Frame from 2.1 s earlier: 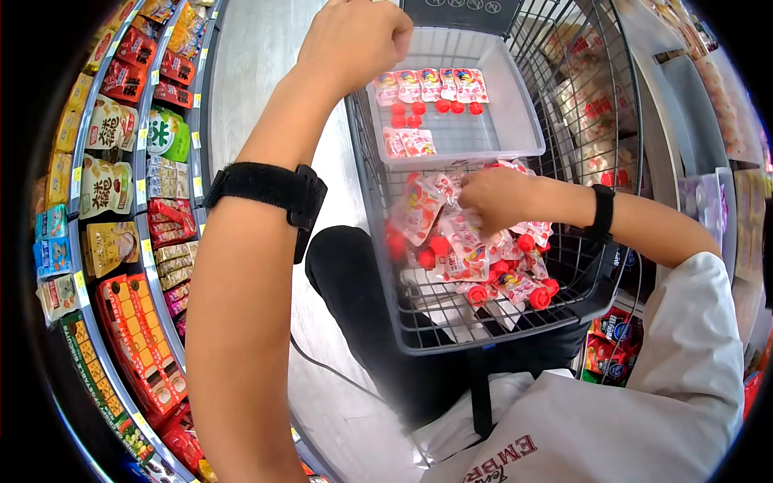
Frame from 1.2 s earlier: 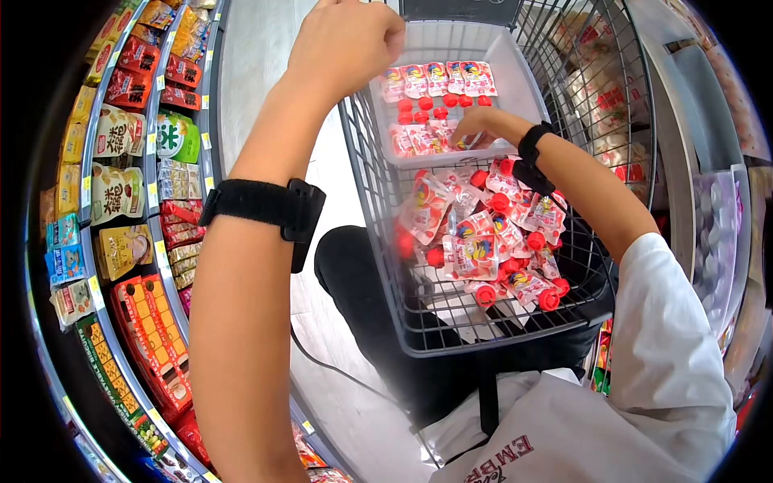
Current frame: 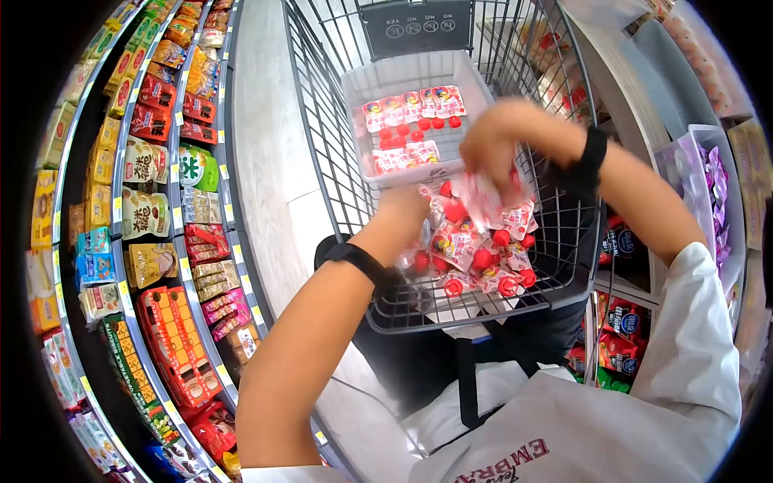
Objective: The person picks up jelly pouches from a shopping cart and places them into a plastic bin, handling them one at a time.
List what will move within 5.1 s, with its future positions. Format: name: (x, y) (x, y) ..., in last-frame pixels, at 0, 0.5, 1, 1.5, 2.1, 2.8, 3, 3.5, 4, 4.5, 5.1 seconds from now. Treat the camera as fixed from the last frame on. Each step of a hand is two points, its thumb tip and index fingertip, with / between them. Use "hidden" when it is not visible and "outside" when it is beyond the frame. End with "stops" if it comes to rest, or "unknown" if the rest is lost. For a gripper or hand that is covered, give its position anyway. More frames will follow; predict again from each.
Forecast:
pink jelly pouch with red cap: (479, 199) (443, 144) (436, 151) stops
pink jelly pouch with red cap: hidden hidden (399, 205) (420, 210) (418, 85) (462, 147) stops
pink jelly pouch with red cap: (457, 245) (457, 245) (457, 245) (457, 245) (457, 245) (457, 245) (465, 252) (459, 248) (446, 201) (414, 113) (372, 104)
left hand: (415, 215)/(425, 197) (430, 202)/(432, 195) (426, 205)/(428, 205) (422, 203)/(425, 200) (423, 105)/(420, 103) (455, 227)/(459, 210) (469, 244)/(476, 232) (460, 243)/(465, 234) (442, 171)/(436, 163) (338, 108)/(342, 101) (336, 106)/(340, 102)
right hand: (514, 195)/(496, 178) (445, 151)/(457, 149) (444, 159)/(455, 149) (446, 121)/(453, 119) (435, 87)/(437, 82) (468, 142)/(468, 141) (462, 133)/(463, 132) (464, 155)/(462, 148) (448, 118)/(443, 128) (426, 112)/(429, 112) (382, 106)/(387, 105)

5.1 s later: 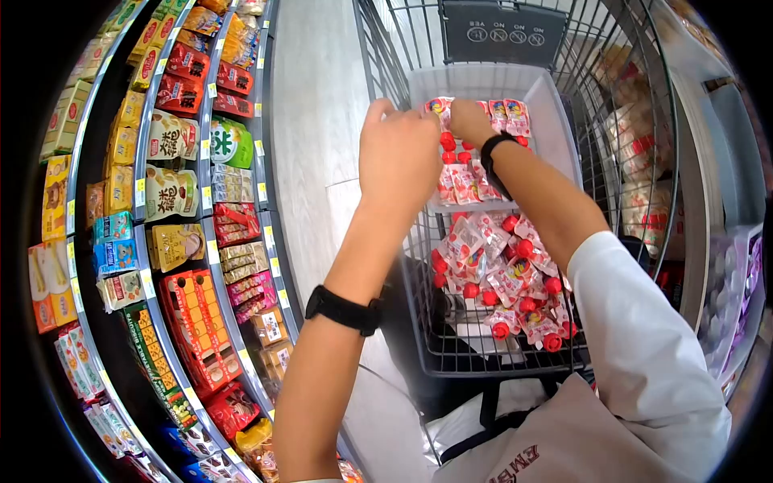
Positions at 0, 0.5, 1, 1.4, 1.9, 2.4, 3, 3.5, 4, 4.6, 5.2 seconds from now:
pink jelly pouch with red cap: hidden (517, 254) (528, 234) (469, 101) (461, 106) (465, 110) (459, 116) stops
bunch of pink jelly pouches: hidden hidden hidden hidden hidden hidden hidden hidden hidden (478, 236) (483, 276)
left hand: (419, 136)/(424, 131) (429, 143)/(428, 137) (429, 125)/(425, 132) (430, 126)/(427, 136) (425, 132)/(423, 141) (423, 133)/(421, 139) (426, 130)/(422, 136) (463, 184)/(460, 180) (479, 265)/(481, 231) (483, 261)/(475, 208) (507, 269)/(481, 214)
right hand: (450, 115)/(455, 113) (530, 266)/(530, 250) (552, 207)/(540, 188) (476, 112)/(481, 112) (455, 110)/(465, 118) (451, 130)/(461, 116) (478, 120)/(477, 117) (495, 251)/(501, 220) (488, 234)/(498, 223) (498, 258)/(509, 221) (514, 256)/(518, 216)

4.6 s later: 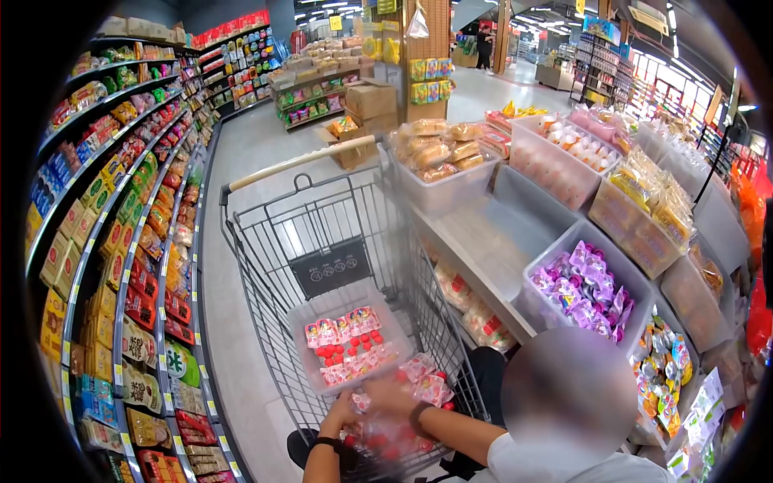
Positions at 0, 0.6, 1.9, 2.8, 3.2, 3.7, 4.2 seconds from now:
pink jelly pouch with red cap: hidden hidden hidden (415, 378) (419, 398) (420, 393) (410, 389)
bunch of pink jelly pouches: (360, 403) (360, 421) (349, 413) (344, 440) (339, 443) (330, 432) (331, 431)
left hand: (368, 417)/(353, 387) (368, 410)/(345, 385) (333, 412)/(350, 406) (316, 430)/(334, 416) (317, 441)/(328, 423) stops
right hand: (369, 409)/(369, 385) (364, 399)/(362, 378) (364, 439)/(349, 411) (431, 373)/(431, 367) (423, 375)/(423, 365) (421, 377)/(430, 375) (424, 373)/(419, 369)

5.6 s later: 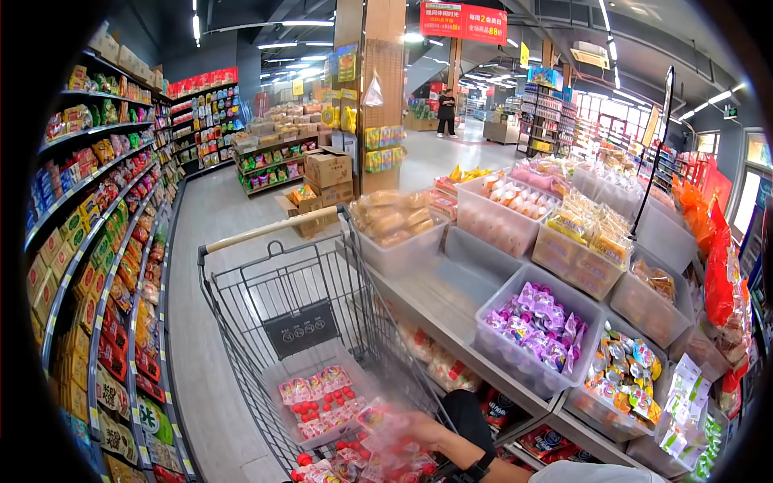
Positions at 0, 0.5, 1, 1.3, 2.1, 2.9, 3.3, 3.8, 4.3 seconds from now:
pink jelly pouch with red cap: (382, 421) (369, 392) (319, 378) (309, 382) stops
bunch of pink jelly pouches: (318, 472) (334, 479) (335, 478) (343, 478) (337, 479) outside (332, 482) outside outside
pink jelly pouch with red cap: hidden hidden (340, 478) (346, 477) (341, 475) (325, 374) (322, 377) stops
pink jelly pouch with red cap: hidden hidden hidden hidden hidden outside outside (344, 482) (338, 444)
left hand: outside/(315, 473) (316, 482)/(327, 472) (328, 480)/(328, 467) (337, 481)/(336, 473) (323, 480)/(331, 469) (322, 474)/(330, 465) (321, 476)/(331, 462) (327, 479)/(331, 467) (322, 469)/(329, 462)
right hand: (390, 429)/(384, 420) (375, 393)/(366, 390) (323, 381)/(324, 377) (314, 382)/(318, 381) (318, 446)/(302, 440) (328, 373)/(330, 372) (325, 377)/(328, 378) (299, 389)/(305, 388) (330, 427)/(334, 421)

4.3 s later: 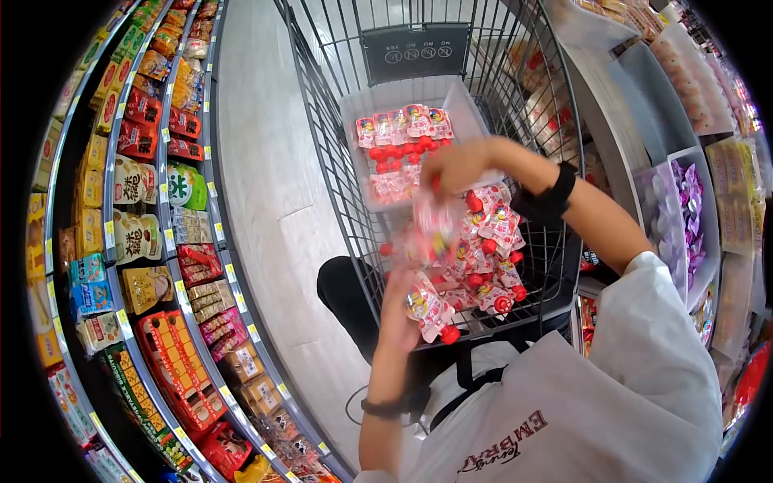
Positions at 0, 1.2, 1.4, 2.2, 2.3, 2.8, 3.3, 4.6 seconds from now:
bunch of pink jelly pouches: (429, 308) (427, 302) (426, 305) (427, 307) (427, 307) (421, 311) (426, 310) (416, 299)
pink jelly pouch with red cap: (435, 227) (442, 116) stops
pink jelly pouch with red cap: hidden hidden hidden hidden hidden (439, 226) (455, 257) (387, 181)
left hand: (411, 273)/(419, 258) (424, 275)/(426, 256) (418, 281)/(423, 265) (418, 281)/(425, 266) (417, 282)/(423, 265) (399, 283)/(418, 262) (430, 301)/(403, 251) (408, 285)/(418, 271)
right hand: (439, 203)/(444, 194) (460, 252)/(457, 245) (469, 270)/(456, 248) (445, 264)/(407, 244) (441, 263)/(410, 244) (453, 251)/(443, 220) (431, 234)/(421, 246) (387, 173)/(391, 169)

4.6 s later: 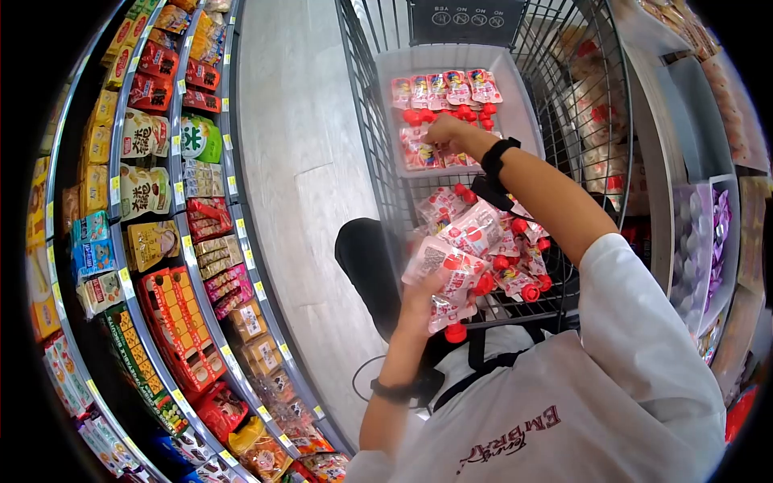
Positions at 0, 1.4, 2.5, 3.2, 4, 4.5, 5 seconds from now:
pink jelly pouch with red cap: (473, 228) (466, 186) (443, 150) stops
pink jelly pouch with red cap: (443, 267) (446, 269) (444, 264) (437, 263) (453, 152) stops
left hand: (443, 265)/(452, 250) (445, 256)/(445, 222) (443, 257)/(454, 249) (447, 249)/(448, 231) (450, 255)/(445, 235) stops
right hand: (421, 138)/(425, 135) (478, 188)/(457, 174) (435, 158)/(440, 132) (456, 246)/(454, 237) (469, 144)/(469, 144) (461, 150)/(464, 132) (457, 156)/(446, 133)

